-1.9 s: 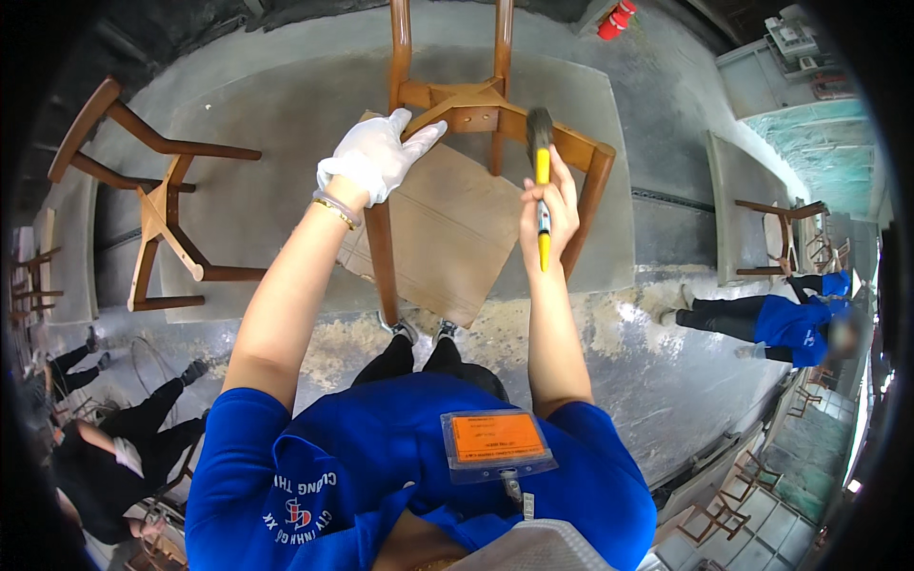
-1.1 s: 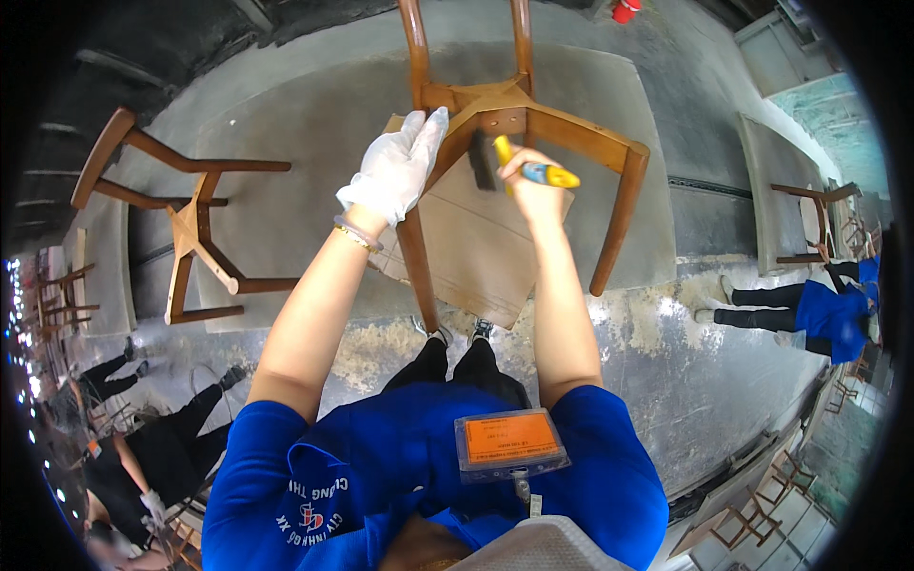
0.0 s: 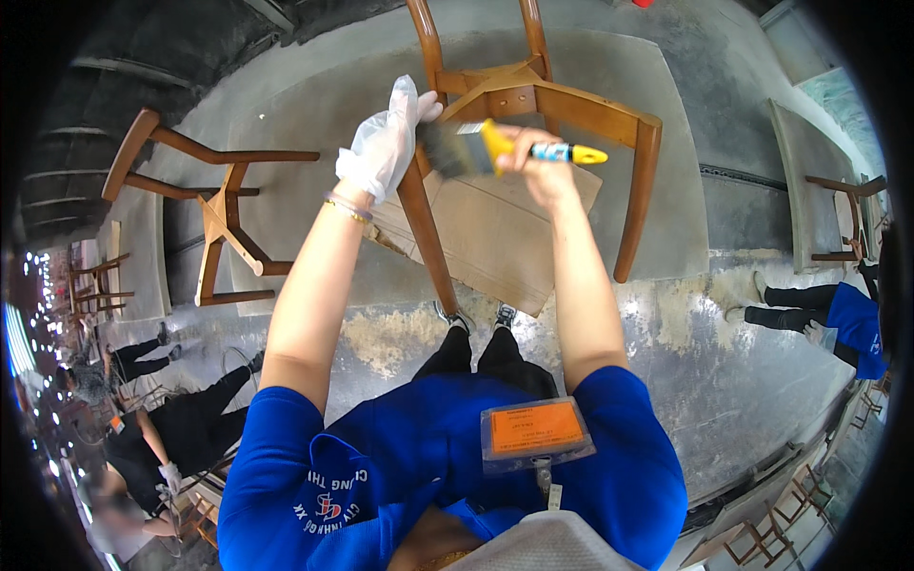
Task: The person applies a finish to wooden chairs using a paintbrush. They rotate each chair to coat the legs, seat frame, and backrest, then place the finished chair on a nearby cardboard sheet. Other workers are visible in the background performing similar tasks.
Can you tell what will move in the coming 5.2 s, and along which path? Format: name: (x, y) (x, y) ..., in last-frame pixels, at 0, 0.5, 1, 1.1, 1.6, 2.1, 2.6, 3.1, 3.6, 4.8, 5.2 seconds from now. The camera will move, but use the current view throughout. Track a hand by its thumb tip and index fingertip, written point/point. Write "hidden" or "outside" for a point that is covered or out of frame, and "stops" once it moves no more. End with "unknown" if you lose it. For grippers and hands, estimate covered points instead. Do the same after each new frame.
yellow-handled paintbrush: (500, 147) (458, 295) (458, 309) (452, 277) (458, 307) (440, 254) (502, 322) (516, 298) (702, 235) (661, 365) (655, 358)
wooden chair frame: (503, 89) (501, 83) (497, 80) (498, 82) (492, 97) (500, 100) (514, 93) (522, 92) (548, 85) (573, 132) (564, 126)
left hand: (409, 88)/(427, 102) (360, 74)/(413, 65) (452, 73)/(458, 81) (455, 75)/(455, 83) (440, 81)/(451, 103) (442, 78)/(455, 105) (476, 121)/(482, 94) (495, 139)/(486, 108) (496, 120)/(509, 99) (568, 210)/(566, 224) (624, 175)/(622, 185)
right hand: (492, 160)/(514, 160) (463, 300)/(464, 306) (462, 313)/(462, 318) (466, 286)/(469, 292) (468, 317)/(469, 320) (451, 265)/(450, 268) (501, 328)/(497, 333) (507, 287)/(517, 284) (696, 247)/(702, 262) (661, 361)/(669, 364) (655, 355)/(666, 358)

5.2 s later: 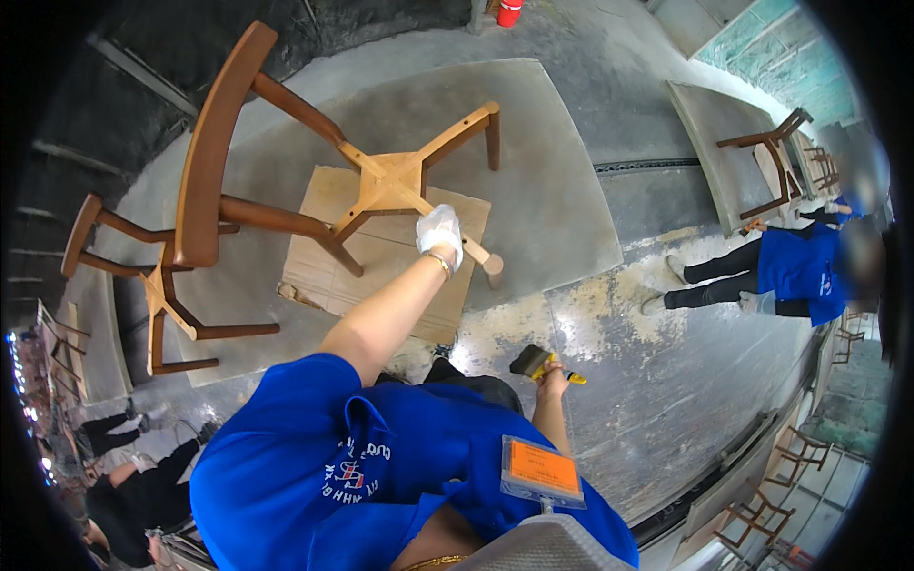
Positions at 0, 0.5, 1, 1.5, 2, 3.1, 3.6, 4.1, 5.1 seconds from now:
yellow-handled paintbrush: (544, 367) (546, 383) (572, 347) (568, 249) (559, 251) (471, 190) (472, 193) (426, 229) (432, 305)
wooden chair frame: (388, 180) (408, 171) (408, 165) (400, 163) (400, 159) (412, 159) (413, 163) (423, 161) (443, 157)
left hand: (446, 209)/(451, 217) (375, 231)/(358, 245) (370, 223)/(346, 228) (364, 215)/(355, 195) (358, 210)/(352, 187) (377, 217)/(366, 193) (384, 227)/(372, 200) (376, 213)/(376, 205) (390, 203)/(392, 190)
right hand: (544, 363)/(556, 364) (551, 376)/(558, 375) (575, 345)/(581, 354) (561, 254)/(570, 268) (543, 254)/(545, 270) (461, 204)/(457, 210) (461, 208)/(459, 221) (415, 239)/(430, 250) (427, 310)/(436, 318)

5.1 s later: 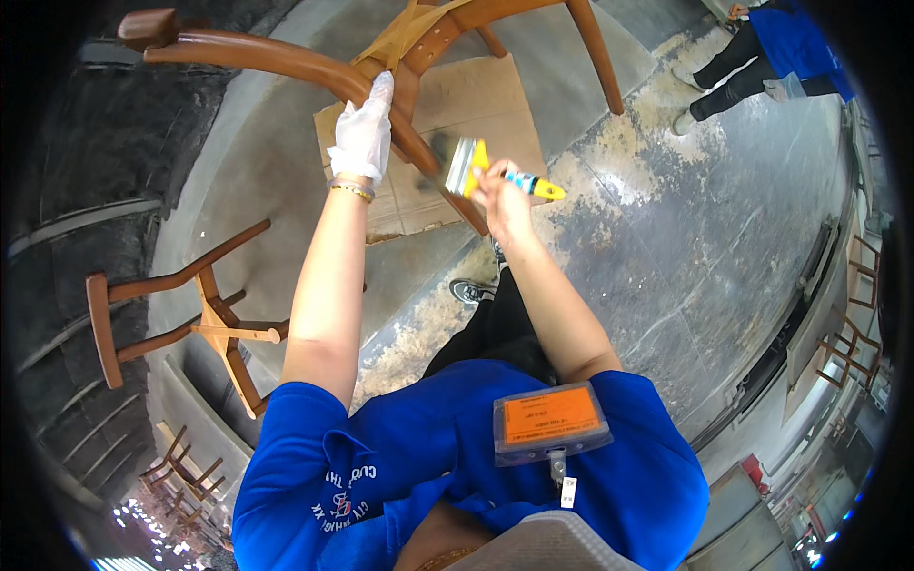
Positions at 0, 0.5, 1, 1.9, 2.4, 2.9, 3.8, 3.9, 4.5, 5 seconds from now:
yellow-handled paintbrush: (483, 173) (481, 181) (465, 169) (440, 80) (493, 88) (568, 189) (642, 228) (642, 226) (653, 139) (591, 64)
wooden chair frame: (414, 36) (418, 31) (416, 22) (411, 20) (417, 24) (430, 17) outside outside outside outside
left hand: (388, 87)/(383, 82) (386, 70)/(377, 78) (394, 63)/(390, 62) (375, 85)/(381, 80) (392, 86)/(381, 75) (410, 74)/(400, 63) (476, 25)/(444, 16) (490, 20)/(459, 11) (567, 29)/outside (407, 315)/(379, 298)
right hand: (480, 180)/(493, 183) (470, 178)/(480, 176) (464, 181)/(475, 178) (450, 95)/(468, 96) (493, 91)/(510, 88) (560, 173)/(564, 181) (637, 228)/(644, 223) (641, 232)/(644, 224) (661, 141)/(669, 145) (599, 62)/(612, 70)

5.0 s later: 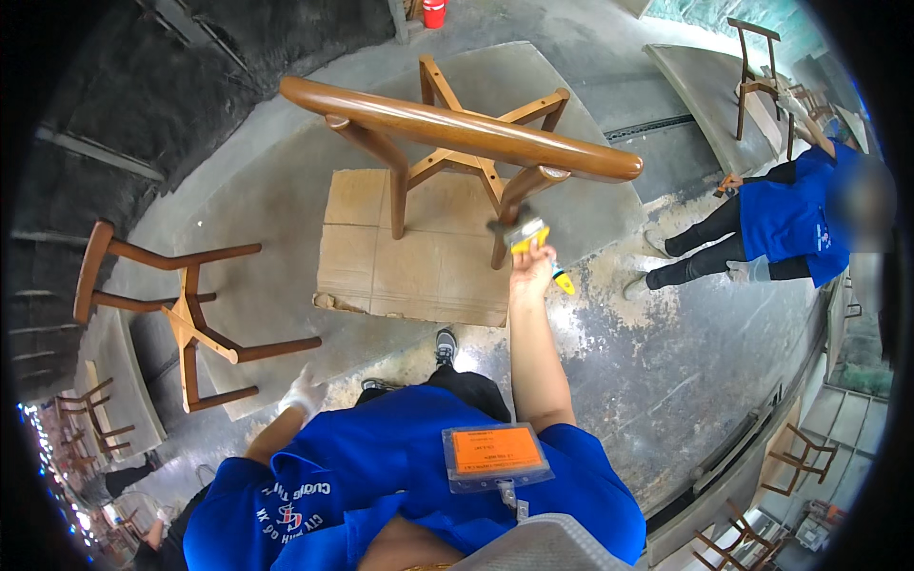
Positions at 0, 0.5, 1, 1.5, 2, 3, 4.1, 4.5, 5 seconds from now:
yellow-handled paintbrush: (533, 243) (573, 211) (536, 236) (514, 330) (482, 322) (193, 276) (101, 258) (91, 306) (98, 294)
left hand: (322, 386)/(308, 365) (298, 431)/(287, 422) (300, 433)/(289, 425) (309, 448)/(303, 441) (346, 496)/(339, 490) (306, 500)/(308, 498) (255, 474)/(258, 472) (248, 467)/(250, 465) (245, 460)/(248, 458)
right hand: (539, 243)/(549, 251) (581, 221)/(591, 226) (543, 239)/(549, 249) (505, 316)/(525, 311) (471, 340)/(481, 330) (185, 268)/(185, 263) (105, 266)/(100, 271) (98, 305)/(94, 312) (104, 294)/(100, 298)

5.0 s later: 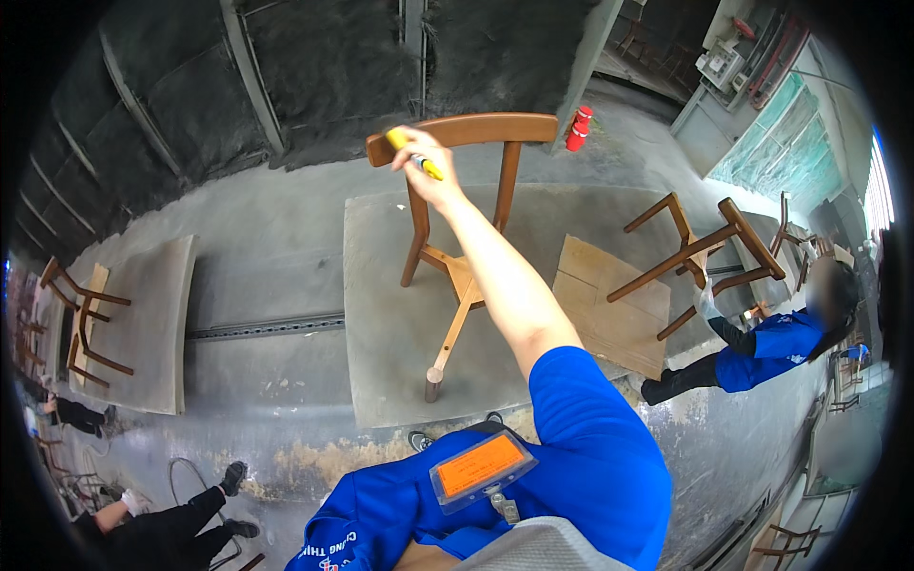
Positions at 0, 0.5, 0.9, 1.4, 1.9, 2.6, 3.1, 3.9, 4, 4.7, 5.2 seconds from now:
yellow-handled paintbrush: (408, 150) (405, 155) (544, 177) (583, 361) (611, 369) (595, 475) (600, 475) (605, 312) (608, 361) (609, 338) (610, 366)
wooden chair frame: (467, 277) (467, 277) (467, 277) (487, 282) (483, 285) (500, 289) (513, 295) (503, 239) (504, 237) (508, 250) (509, 251)
left hand: (347, 474)/(342, 474) (342, 472)/(338, 472) (346, 443)/(341, 442) (447, 386)/(434, 372) (435, 373)/(424, 369) (467, 368)/(453, 360) (465, 375)/(450, 369) (469, 286)/(438, 265) (475, 283)/(440, 265) (485, 283)/(448, 266) (486, 284)/(454, 271)
right hand: (415, 159)/(413, 156) (407, 146)/(401, 142) (533, 183)/(532, 184) (596, 362)/(595, 354) (616, 368)/(616, 362) (588, 469)/(591, 474) (600, 464)/(601, 469) (610, 312)/(610, 306) (607, 342)/(608, 342) (616, 316)/(617, 315) (611, 342)/(613, 340)

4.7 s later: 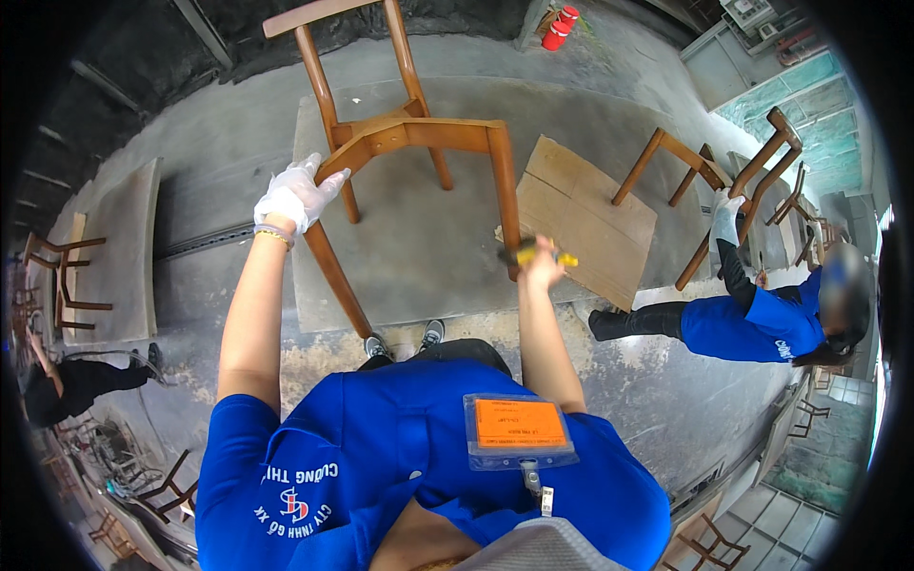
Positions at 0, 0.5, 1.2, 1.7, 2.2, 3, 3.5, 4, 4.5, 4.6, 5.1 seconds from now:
yellow-handled paintbrush: (530, 256) (530, 290) (361, 226) (362, 210) (343, 221) (409, 322) (436, 225) (448, 211) (456, 157) (431, 176) (495, 158)
wooden chair frame: (383, 136) (384, 137) (380, 137) (384, 137) (404, 139) (420, 137) (426, 147) (440, 143) (434, 134) (439, 132) (449, 134)
left hand: (341, 173)/(312, 156) (342, 174)/(317, 161) (328, 145)/(341, 166) (346, 145)/(355, 160) (365, 147)/(373, 160) (384, 156)/(376, 150) (395, 181)/(393, 166) (385, 171)/(382, 158) (373, 148)/(364, 141) (373, 147)/(364, 138) (385, 162)/(381, 148)
right hand: (540, 230)/(545, 230) (534, 262)/(538, 259) (375, 234)/(378, 223) (360, 233)/(369, 232) (331, 240)/(330, 243) (413, 319)/(419, 313) (439, 225)/(443, 216) (447, 217)/(446, 214) (441, 176)/(441, 175) (427, 189)/(428, 188) (500, 170)/(497, 167)

